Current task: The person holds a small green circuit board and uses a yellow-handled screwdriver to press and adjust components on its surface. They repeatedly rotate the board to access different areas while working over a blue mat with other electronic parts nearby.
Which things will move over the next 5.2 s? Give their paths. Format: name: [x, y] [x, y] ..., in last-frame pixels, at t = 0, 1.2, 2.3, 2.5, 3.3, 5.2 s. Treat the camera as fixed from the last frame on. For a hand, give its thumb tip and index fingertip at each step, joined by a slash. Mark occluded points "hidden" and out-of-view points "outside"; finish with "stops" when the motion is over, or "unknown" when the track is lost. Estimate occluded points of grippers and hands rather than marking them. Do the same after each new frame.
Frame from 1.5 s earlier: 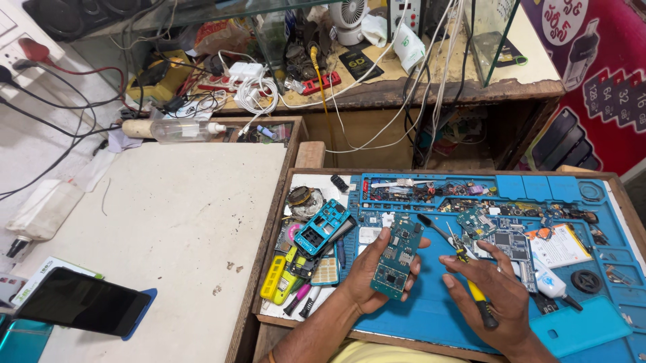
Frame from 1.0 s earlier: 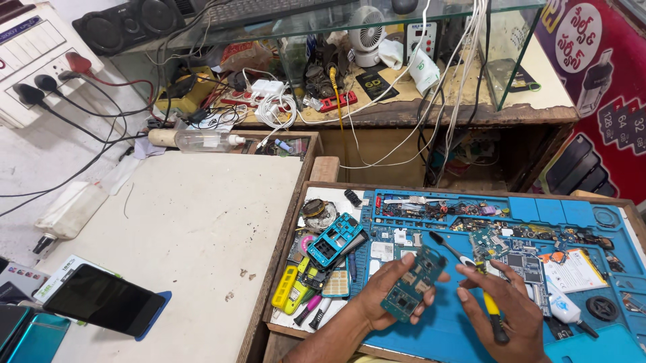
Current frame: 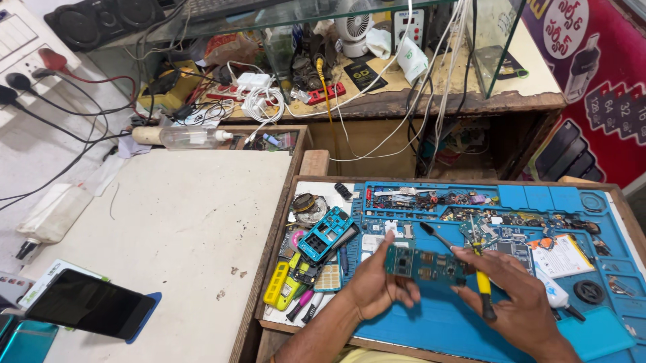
small green circuit board: [426, 266] [431, 269] [441, 257] [441, 257] [437, 256] [453, 247]
yellow-handled screwdriver: [482, 279] [469, 282] [485, 272] [485, 272] [480, 273] [491, 264]
left hand: [384, 234]/[424, 261] [396, 238]/[408, 252] [420, 262]/[427, 261] stops
right hand: [456, 295]/[462, 251] [443, 306]/[447, 255] [451, 292]/[470, 244] [451, 291]/[469, 245] [447, 292]/[466, 245] [465, 265]/[470, 248]

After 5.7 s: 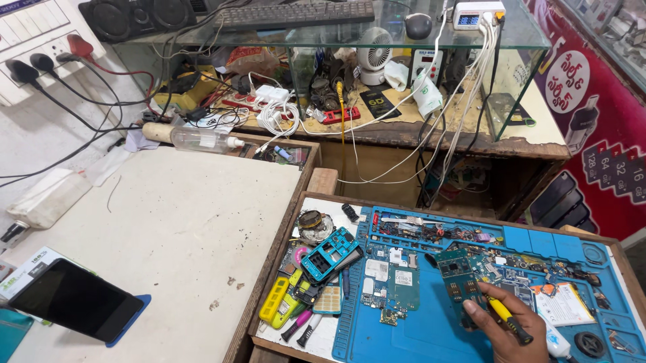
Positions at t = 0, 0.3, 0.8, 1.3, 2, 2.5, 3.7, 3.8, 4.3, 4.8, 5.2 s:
yellow-handled screwdriver: [498, 307] [500, 306] [500, 302] [498, 306] [505, 306] [512, 308] stops
right hand: [472, 306]/[477, 288] [474, 303]/[478, 285] [478, 303]/[479, 282] [474, 307]/[471, 286] [484, 301]/[478, 284] [496, 296]/[485, 284] [484, 302]/[483, 282] [486, 301]/[485, 283] [487, 301]/[481, 283] [497, 295]/[483, 281] [496, 299]/[482, 277]

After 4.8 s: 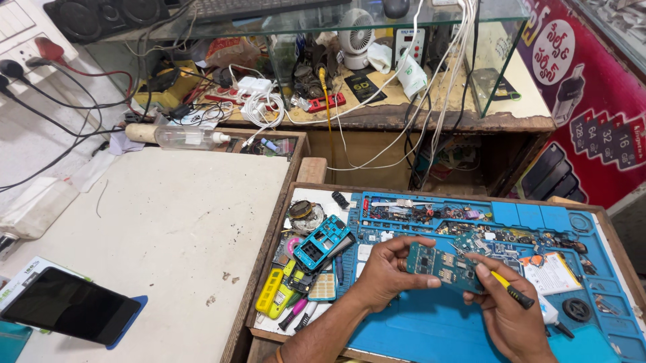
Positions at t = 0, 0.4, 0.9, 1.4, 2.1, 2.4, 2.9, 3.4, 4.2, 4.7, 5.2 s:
small green circuit board: [445, 268] [442, 265] [437, 267] [438, 272] [452, 272] [454, 274] [457, 276] [452, 271] stops
yellow-handled screwdriver: [498, 278] [495, 278] [489, 291] [495, 300] [496, 289] [497, 291] [497, 289] [487, 289] stops
left hand: [434, 283]/[433, 245] [431, 281]/[429, 242] [425, 272]/[422, 252] [426, 280]/[421, 267] [433, 278]/[427, 272] [435, 281]/[428, 275] [437, 288]/[431, 281] [436, 285]/[429, 278] [434, 286]/[429, 274] [434, 276]/[433, 276] [433, 276]/[427, 277]
right hand: [482, 270]/[469, 257] [480, 274]/[467, 254] [462, 288]/[465, 271] [474, 295]/[473, 280] [470, 285]/[468, 280] [474, 283]/[469, 279] [475, 285]/[471, 273] [467, 287]/[465, 275] [462, 288]/[459, 277] stops

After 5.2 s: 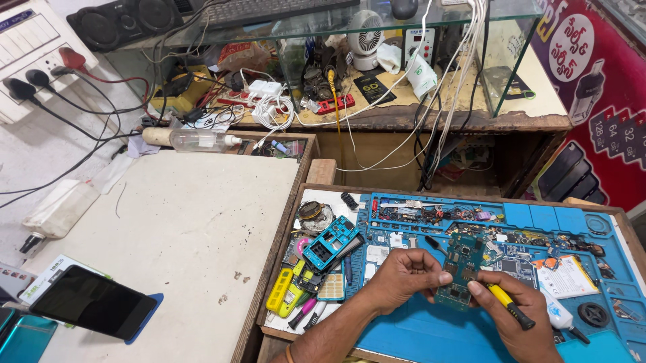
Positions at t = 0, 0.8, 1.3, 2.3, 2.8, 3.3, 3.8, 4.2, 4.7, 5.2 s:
small green circuit board: [460, 270] [452, 260] [451, 269] [454, 273] [429, 264] [426, 276] [427, 280] [428, 277] [424, 274] [421, 272]
yellow-handled screwdriver: [499, 293] [494, 297] [492, 295] [495, 303] [492, 298] [493, 323] [486, 322] [489, 321] [491, 321] [490, 315]
left hand: [445, 277]/[439, 278] [441, 265]/[437, 263] [445, 273]/[437, 230] [458, 336]/[431, 222] [444, 311]/[423, 216] [411, 314]/[449, 237] [409, 319]/[450, 243] [411, 315]/[450, 239] [399, 304]/[445, 234] [404, 303]/[443, 233]
right hand: [476, 290]/[473, 278] [472, 296]/[467, 286] [470, 293]/[465, 289] [476, 295]/[468, 298] [492, 297]/[469, 283] [482, 321]/[477, 299] [475, 320]/[471, 298] [475, 314]/[468, 296] [478, 317]/[469, 299] [476, 310]/[472, 290]

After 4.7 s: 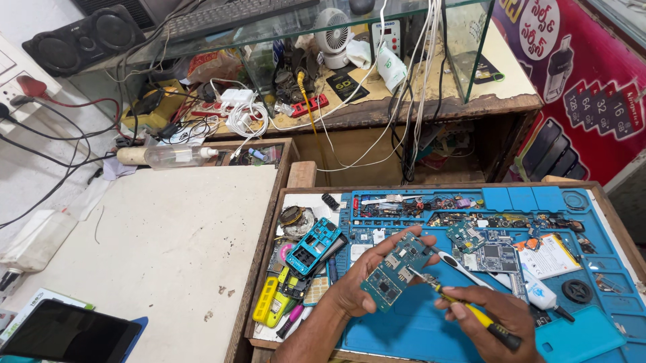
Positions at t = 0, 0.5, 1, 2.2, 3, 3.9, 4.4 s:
small green circuit board: [398, 271] [394, 270] [394, 265] [391, 266] [397, 277] [393, 271] [383, 251]
yellow-handled screwdriver: [470, 309] [469, 303] [456, 311] [464, 306] [475, 290] [481, 286] [480, 280]
left hand: [372, 306]/[417, 227] [377, 304]/[416, 227] [374, 297]/[412, 223] [363, 287]/[414, 227] [365, 290]/[428, 246] [356, 283]/[420, 243] [350, 264]/[400, 215]
right hand: [458, 307]/[448, 290] [456, 299]/[450, 280] [441, 307]/[440, 288] [448, 301]/[448, 283] [476, 284]/[462, 275] [482, 281]/[470, 270] [482, 275]/[473, 264]

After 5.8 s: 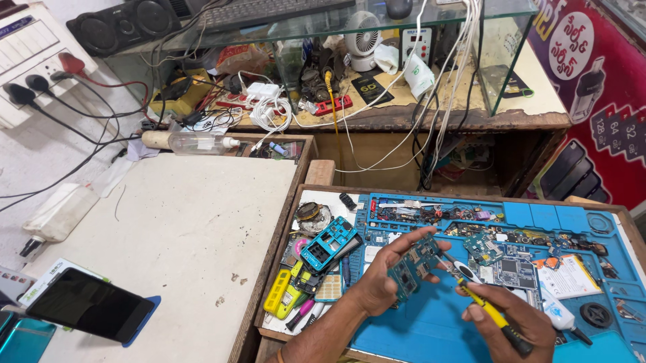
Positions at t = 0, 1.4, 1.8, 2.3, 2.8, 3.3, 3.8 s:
small green circuit board: [414, 268] [415, 254] [410, 249] [408, 277] [399, 298] [433, 287] [401, 265]
yellow-handled screwdriver: [485, 306] [473, 321] [470, 317] [475, 313] [438, 322] [485, 308] [481, 304]
left hand: [384, 283]/[433, 229] [425, 294]/[408, 214] [422, 282]/[399, 208] [404, 240]/[411, 236] [334, 222]/[385, 251] [437, 335]/[419, 226] [421, 296]/[415, 252]
right hand: [475, 306]/[475, 286] [462, 319]/[456, 299] [463, 315]/[455, 296] [462, 315]/[453, 298] [422, 329]/[418, 315] [472, 303]/[465, 308] [470, 304]/[458, 290]

